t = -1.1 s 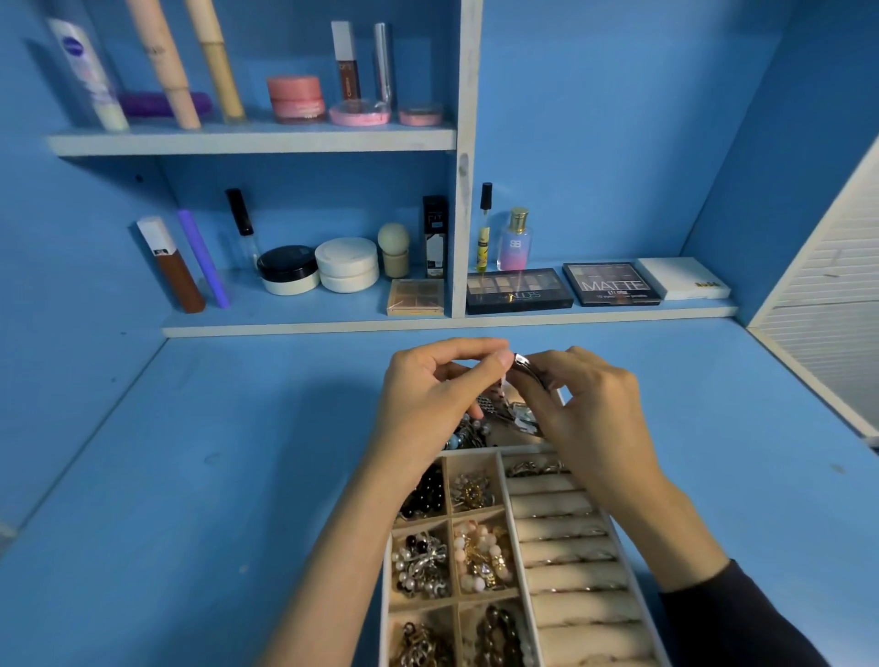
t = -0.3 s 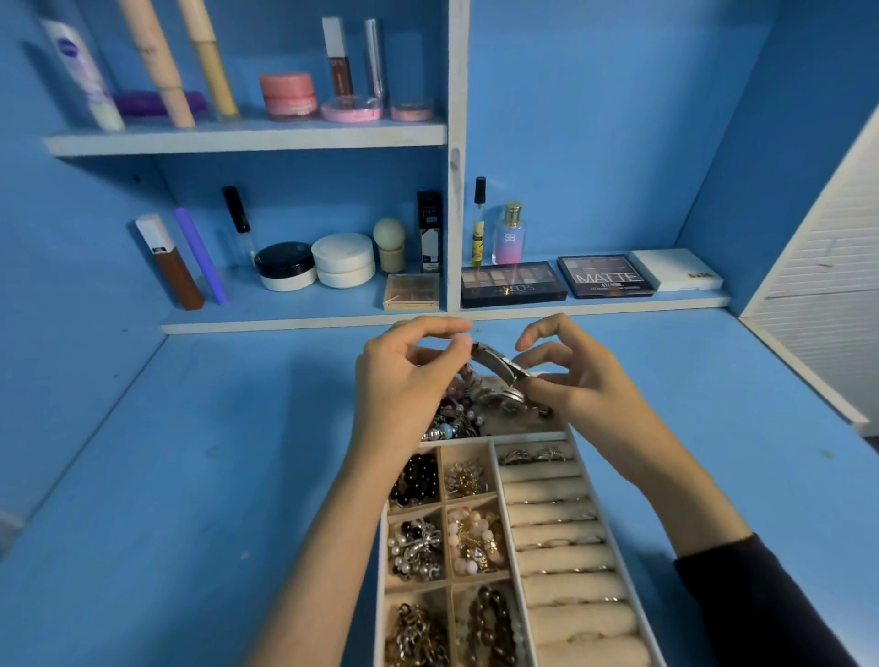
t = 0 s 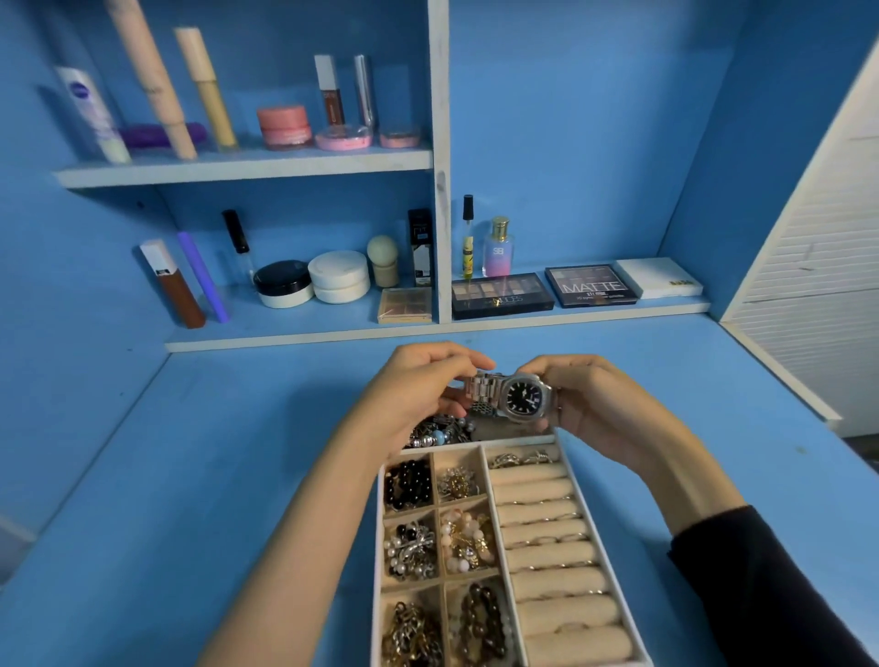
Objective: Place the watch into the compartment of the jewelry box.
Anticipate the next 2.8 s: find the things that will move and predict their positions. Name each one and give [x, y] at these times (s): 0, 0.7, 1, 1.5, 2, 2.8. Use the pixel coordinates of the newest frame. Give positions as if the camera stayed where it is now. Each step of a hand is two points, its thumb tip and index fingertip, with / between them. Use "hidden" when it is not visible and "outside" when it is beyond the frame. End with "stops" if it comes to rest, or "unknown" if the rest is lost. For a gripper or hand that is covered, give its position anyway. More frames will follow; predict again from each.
silver wristwatch with dark dial: [519, 396] [506, 409] [502, 417] stops
white jewelry box with compartments: [493, 517] [493, 517] [493, 517] [493, 517] [475, 467] [498, 482]
left hand: [472, 372]/[496, 373] [487, 407]/[491, 402] [483, 414]/[485, 407] [477, 380]/[481, 383] [391, 370]/[396, 383] [365, 440]/[375, 425]
right hand: [533, 382]/[512, 392] [517, 407]/[514, 402] [513, 404]/[509, 399] [550, 395]/[550, 399] [610, 377]/[600, 389] [600, 421]/[591, 385]

